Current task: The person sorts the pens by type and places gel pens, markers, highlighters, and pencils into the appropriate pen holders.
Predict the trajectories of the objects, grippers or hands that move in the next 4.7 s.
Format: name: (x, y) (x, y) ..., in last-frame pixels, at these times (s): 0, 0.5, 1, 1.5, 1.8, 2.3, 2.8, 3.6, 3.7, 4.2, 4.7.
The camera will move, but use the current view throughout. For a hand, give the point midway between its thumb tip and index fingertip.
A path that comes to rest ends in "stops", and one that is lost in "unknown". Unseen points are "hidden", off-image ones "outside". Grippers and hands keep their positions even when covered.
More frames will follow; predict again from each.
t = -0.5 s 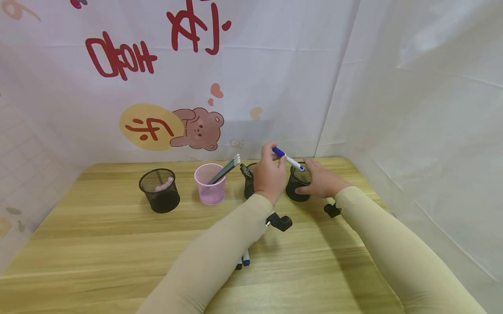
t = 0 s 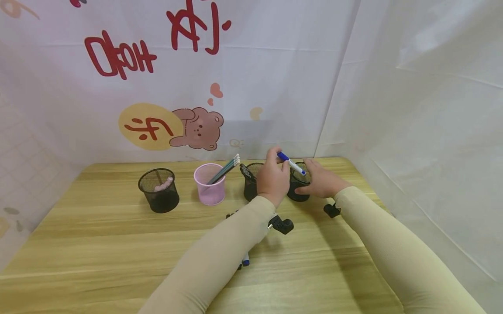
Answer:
white marker with blue cap: (292, 163) (294, 170) (296, 172) (299, 175) (300, 177) stops
left hand: (285, 154) (288, 158) (290, 161) (294, 166) (295, 168) (297, 172) (295, 183) (252, 198) (248, 199) (231, 214) (231, 224)

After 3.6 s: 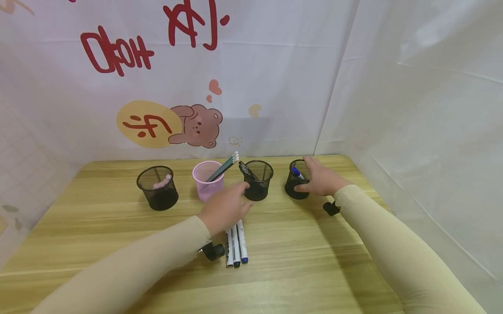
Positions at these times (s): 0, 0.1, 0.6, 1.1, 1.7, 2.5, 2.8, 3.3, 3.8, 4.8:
slim white marker with black cap: (229, 242) (229, 242) (229, 242) (229, 242) (221, 240) (221, 240) (220, 240) (218, 239) (217, 232) (230, 210)
left hand: (251, 195) (247, 197) (230, 211) (230, 222) (227, 225) (225, 229) (224, 228) (225, 223) (227, 210) (235, 188)

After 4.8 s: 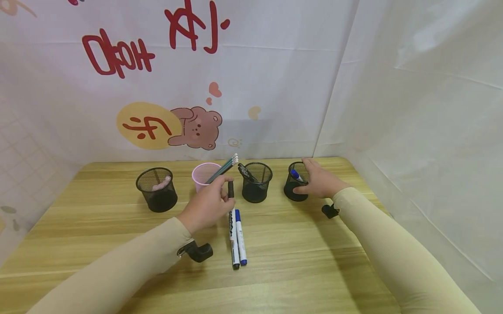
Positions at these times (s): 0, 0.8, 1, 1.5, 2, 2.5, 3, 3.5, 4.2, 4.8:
slim white marker with black cap: (232, 211) (251, 188) (255, 180) (267, 167) (277, 165) (284, 166) (288, 169) (292, 172) (297, 175) (299, 177)
left hand: (235, 190) (247, 171) (248, 165) (257, 155) (267, 154) (275, 155) (280, 158) (285, 161) (291, 167) (294, 170)

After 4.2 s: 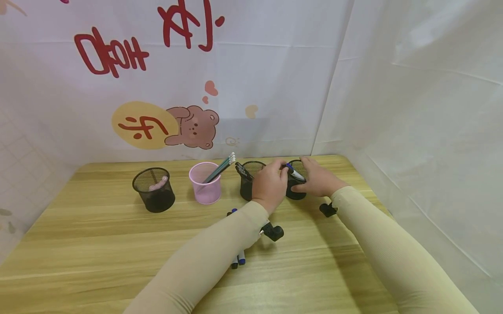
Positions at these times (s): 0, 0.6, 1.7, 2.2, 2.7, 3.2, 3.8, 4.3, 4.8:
left hand: (288, 165) (292, 168) (295, 173) (290, 181) (278, 192) (252, 202) (230, 210) (227, 213) (229, 220)

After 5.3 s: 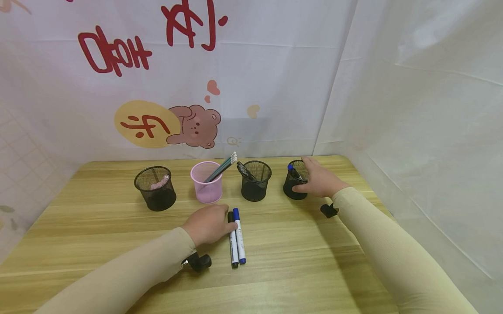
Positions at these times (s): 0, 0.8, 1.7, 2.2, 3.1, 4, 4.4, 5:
white marker with black cap and end: (233, 240) (231, 240) (228, 240) (227, 239) (225, 238) (236, 220) (242, 210) (253, 194)
left hand: (232, 221) (233, 226) (229, 230) (227, 227) (230, 220) (237, 198) (240, 188) (247, 174)

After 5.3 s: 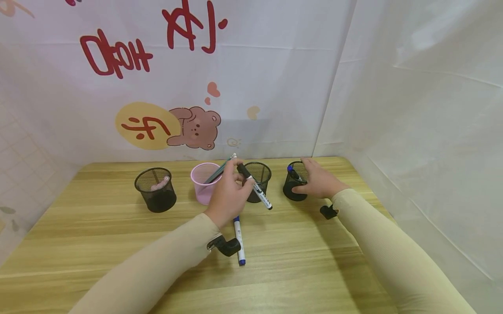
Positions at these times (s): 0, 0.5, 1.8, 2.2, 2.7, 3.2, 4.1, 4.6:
white marker with black cap and end: (255, 187) (263, 173) (279, 163) (283, 165) (288, 169) (293, 172) (295, 178) (296, 179)
left hand: (249, 170) (254, 160) (271, 153) (277, 154) (283, 157) (287, 160) (292, 167) (292, 169)

